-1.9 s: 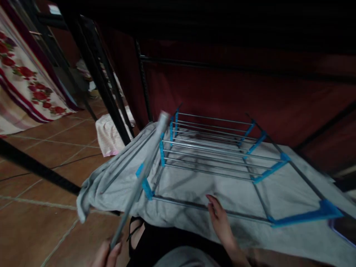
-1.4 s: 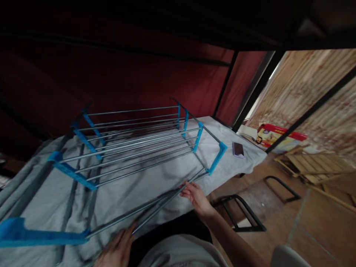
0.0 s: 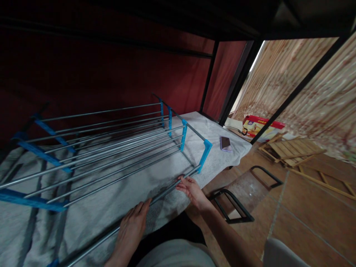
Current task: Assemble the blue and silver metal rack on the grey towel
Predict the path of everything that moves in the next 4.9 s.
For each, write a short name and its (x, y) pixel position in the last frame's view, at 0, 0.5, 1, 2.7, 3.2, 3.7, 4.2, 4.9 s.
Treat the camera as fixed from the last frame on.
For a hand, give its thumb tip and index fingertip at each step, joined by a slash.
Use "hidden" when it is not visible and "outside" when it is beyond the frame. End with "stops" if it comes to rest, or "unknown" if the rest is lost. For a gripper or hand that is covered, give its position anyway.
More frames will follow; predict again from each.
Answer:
silver metal rod: (140, 211) (131, 217) (130, 216) (150, 208) stops
blue and silver metal rack: (120, 159) (120, 159) (116, 161) (141, 161) (141, 161) (139, 159) stops
left hand: (143, 210)/(150, 201) (156, 199)/(159, 192) (162, 195)/(169, 184) (172, 197)/(175, 188) outside outside outside outside
right hand: (182, 178)/(180, 180) (214, 164)/(209, 163) (209, 161)/(201, 161) outside outside outside outside outside

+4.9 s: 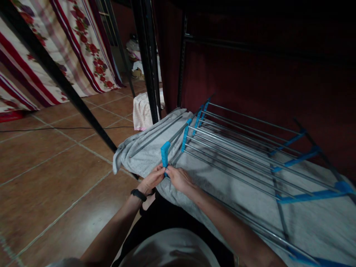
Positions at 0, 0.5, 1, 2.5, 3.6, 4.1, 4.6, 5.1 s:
left hand: (166, 169)/(167, 170) (167, 171)/(169, 167) (168, 173)/(170, 164) (169, 172)/(171, 163) (165, 168)/(170, 168) (171, 173)/(171, 167) (170, 174)/(171, 168) (171, 174)/(172, 170)

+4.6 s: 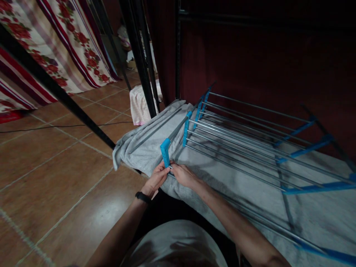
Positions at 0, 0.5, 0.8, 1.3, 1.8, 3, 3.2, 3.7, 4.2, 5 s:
blue and silver metal rack: (246, 157) (244, 157) (244, 156) (246, 157) (249, 159) (254, 163) (254, 163) (252, 163) stops
left hand: (170, 169)/(171, 163) (171, 170)/(173, 164) (172, 170)/(173, 164) (170, 169)/(172, 166) (171, 168)/(172, 164) (168, 178)/(169, 172) (169, 177)/(170, 171) (173, 174)/(171, 173) (172, 174)/(170, 175) (166, 175)/(171, 169)
right hand: (172, 170)/(170, 172) (172, 170)/(169, 170) (172, 170)/(170, 170) (171, 170)/(169, 169) (172, 170)/(170, 167) (188, 191)/(186, 180) (185, 184)/(179, 176) (182, 181)/(176, 175) (179, 180)/(173, 171) (183, 186)/(177, 175)

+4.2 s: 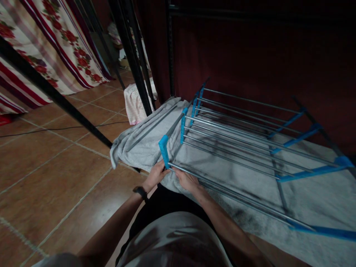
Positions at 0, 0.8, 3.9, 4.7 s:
blue and silver metal rack: (240, 151) (242, 149) (250, 151) (250, 151)
right hand: (177, 175)/(171, 167) (181, 180)/(174, 170) (284, 213)/(270, 207) (196, 158)/(186, 152)

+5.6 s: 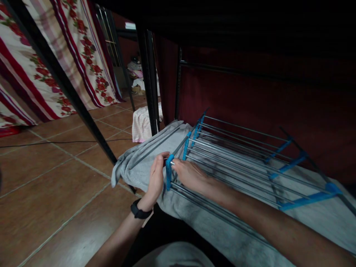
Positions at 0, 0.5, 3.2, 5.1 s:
silver metal rod: (248, 200) (249, 203) (245, 210) hidden
blue and silver metal rack: (242, 174) (243, 176) (234, 164) (233, 155)
left hand: (161, 158)/(168, 157) (166, 154)/(177, 157) (252, 140)/(254, 137) (289, 152)/(291, 153)
right hand: (173, 167)/(171, 167) (173, 171)/(172, 167) (309, 155)/(304, 154) (299, 152)/(293, 153)

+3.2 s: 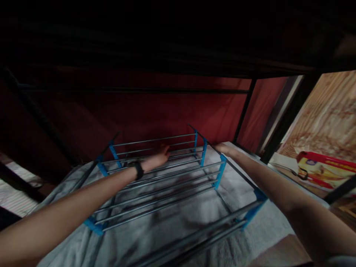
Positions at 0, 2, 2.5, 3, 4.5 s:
blue and silver metal rack: (164, 189) (164, 176) (164, 176) (164, 176) (165, 187)
left hand: (168, 154)/(169, 149) (199, 146)/(201, 146) unknown

